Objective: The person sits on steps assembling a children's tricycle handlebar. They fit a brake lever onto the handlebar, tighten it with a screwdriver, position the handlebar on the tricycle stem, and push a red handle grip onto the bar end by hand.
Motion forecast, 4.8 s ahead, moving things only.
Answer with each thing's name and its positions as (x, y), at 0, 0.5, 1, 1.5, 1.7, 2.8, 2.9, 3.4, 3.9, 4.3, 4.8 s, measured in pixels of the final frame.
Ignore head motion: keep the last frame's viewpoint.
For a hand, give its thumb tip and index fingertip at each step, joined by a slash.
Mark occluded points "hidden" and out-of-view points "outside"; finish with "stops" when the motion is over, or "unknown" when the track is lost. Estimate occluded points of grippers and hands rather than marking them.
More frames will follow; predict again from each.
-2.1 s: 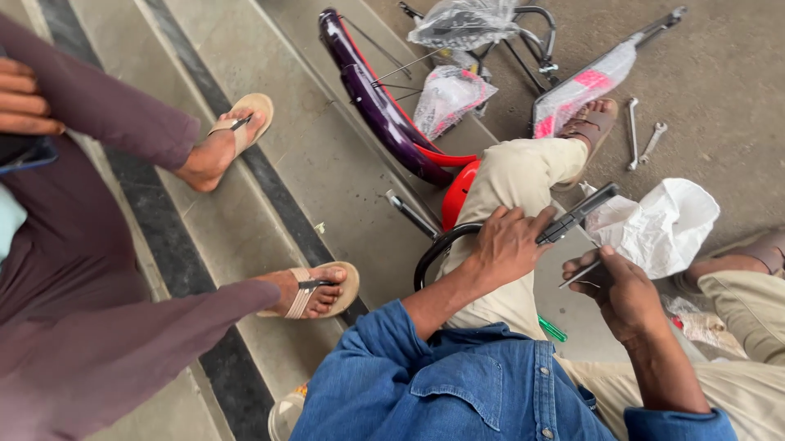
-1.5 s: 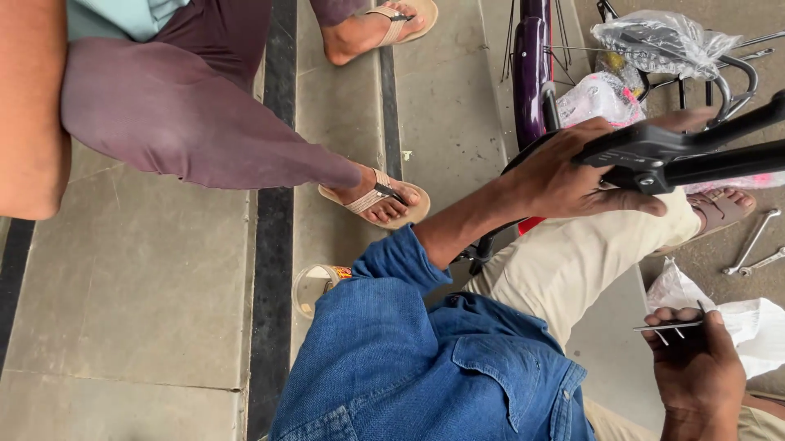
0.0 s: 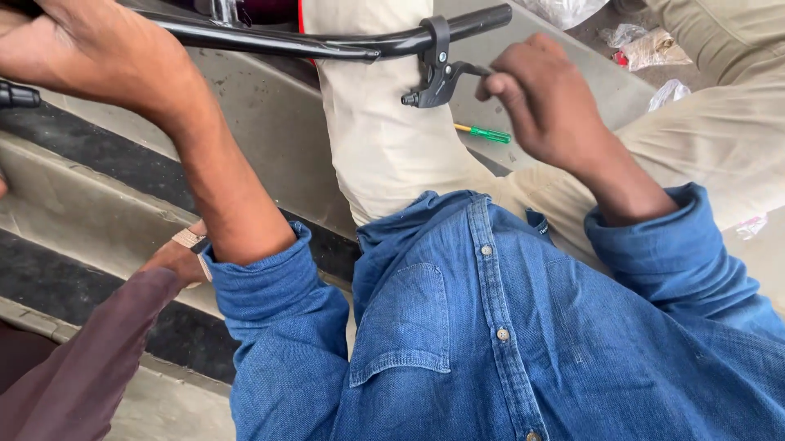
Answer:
black handlebar with brake levers: (221, 37) (262, 22) (250, 29) (230, 42) (245, 86) (253, 101) (258, 103) (272, 95) (311, 65) (283, 61) (256, 72)
metal hex keys: (483, 71) (459, 50) (453, 63) (487, 91) (498, 100) (498, 130) (501, 118) (509, 138) hidden hidden hidden
right hand: (494, 69)/(495, 83) (473, 63)/(475, 54) (466, 64)/(473, 50) (470, 70)/(489, 75) (500, 48)/(485, 85) (517, 88)/(500, 106) (507, 96)/(495, 105) (496, 136)/(494, 142) (535, 91)/(534, 68) (495, 74)/(506, 70) (519, 78)/(519, 80)

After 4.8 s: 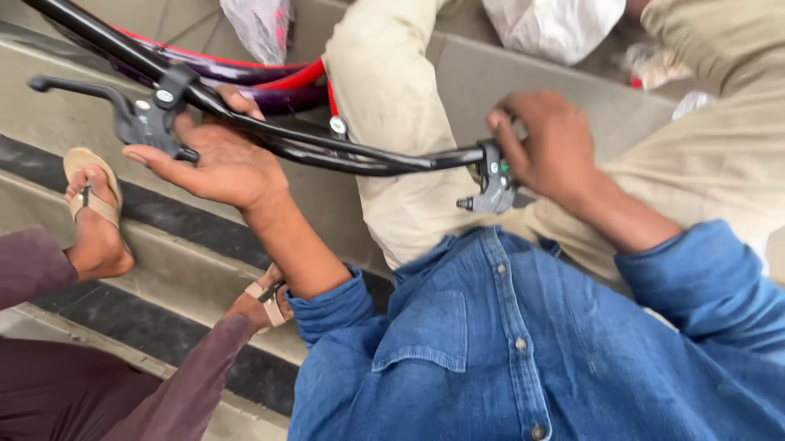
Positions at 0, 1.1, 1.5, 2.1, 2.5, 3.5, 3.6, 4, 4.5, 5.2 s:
black handlebar with brake levers: (313, 147) (329, 107) (363, 87) (374, 78) (369, 130) (346, 156) stops
white plastic bag: (554, 25) (554, 25) (554, 25) outside outside (550, 31) (539, 21) (528, 36) outside (521, 30)
left hand: (130, 159)/(190, 84) outside outside outside (367, 53)/(280, 24) (505, 112)/(481, 97) (505, 101)/(481, 97) (475, 90)/(485, 56) (505, 69)/(494, 16) (537, 104)/(507, 75)
right hand: (499, 116)/(505, 119) (477, 109)/(492, 141) (524, 110)/(530, 90) (581, 30)/(589, 46) outside (561, 112)/(572, 56) (545, 106)/(547, 60) (489, 87)/(490, 79) (526, 94)/(548, 74) (537, 46)/(549, 39)

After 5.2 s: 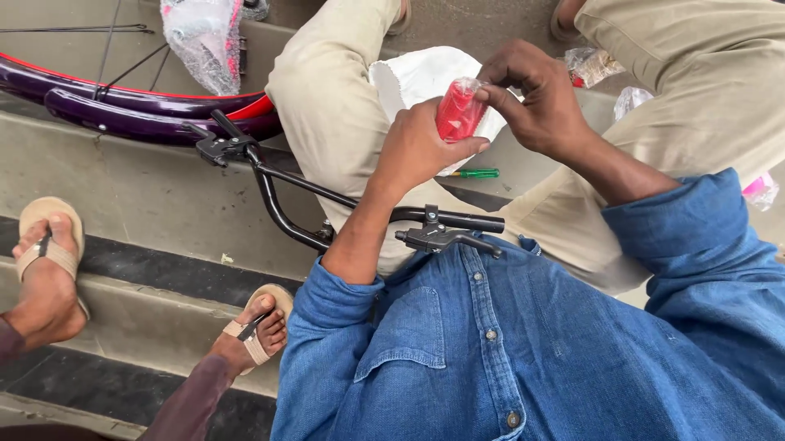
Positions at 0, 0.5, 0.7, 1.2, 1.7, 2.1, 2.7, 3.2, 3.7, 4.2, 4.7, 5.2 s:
black handlebar with brake levers: (319, 214) (319, 214) (319, 214) (319, 214) (319, 214) (319, 214) (319, 214) (319, 214) (313, 225) (313, 226) (307, 227) (316, 229)
red handle grip: (466, 113) (532, 181) (577, 208) (518, 101) (522, 70) (534, 58) (542, 94) (512, 197) (491, 197) (470, 201) (450, 195) (468, 196)
red handle grip: (453, 109) (497, 189) (529, 222) (478, 105) (491, 73) (503, 57) (528, 156) (547, 230) (532, 223) (515, 216) (497, 208) (544, 227)
clear plastic wrapper: (461, 108) (505, 180) (538, 215) (492, 117) (505, 83) (522, 61) (378, 84) hidden hidden hidden hidden hidden
left hand: (485, 144)/(454, 119) (503, 205)/(509, 180) (529, 223)/(532, 199) (509, 141)/(488, 103) (498, 131)/(486, 92) (494, 105)/(478, 112) (382, 91)/(333, 65) (378, 99)/(352, 84) (481, 243)/(492, 187) (473, 249)/(507, 154) (447, 108)/(439, 124) (392, 109)/(391, 112)
right hand: (475, 93)/(485, 86) (483, 57)/(497, 56) (457, 72)/(473, 72) (517, 68)/(508, 77) (530, 58)/(515, 38) (548, 15)/(528, 19) (527, 64)/(520, 80) (503, 232)/(494, 214) (502, 246)/(487, 222) (484, 251)/(493, 219) (509, 159)/(486, 209) (490, 193)/(488, 209)

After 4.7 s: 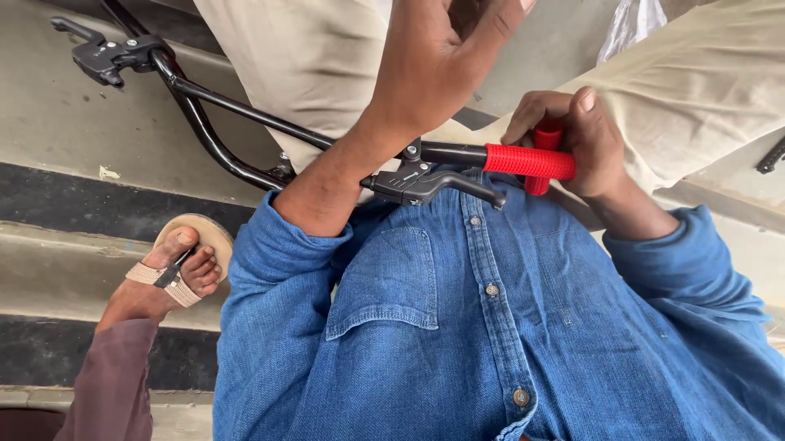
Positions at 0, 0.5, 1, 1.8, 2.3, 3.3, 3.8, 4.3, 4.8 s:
black handlebar with brake levers: (258, 147) (269, 149) (279, 159) (275, 173) (287, 151) outside (162, 30) outside outside
red handle grip: (530, 162) (547, 166) (543, 158) (505, 155) (472, 149) (284, 191) (145, 243) (164, 158) (142, 100)
red handle grip: (541, 159) (595, 193) (578, 175) (522, 152) (537, 171) (667, 35) (734, 6) (583, 50) (594, 44)
left hand: outside/(497, 23) outside (421, 167)/(432, 115) (430, 171)/(438, 145) (429, 157)/(422, 117) outside (450, 84)/(389, 27) (421, 88)/(358, 59) (398, 93)/(335, 67)
right hand: (586, 99)/(511, 150) (535, 138)/(515, 151) (535, 113)/(518, 146) (510, 85)/(482, 149) (462, 104)/(456, 154) (712, 41)/outside outside (584, 42)/(548, 24) (588, 49)/(560, 32)

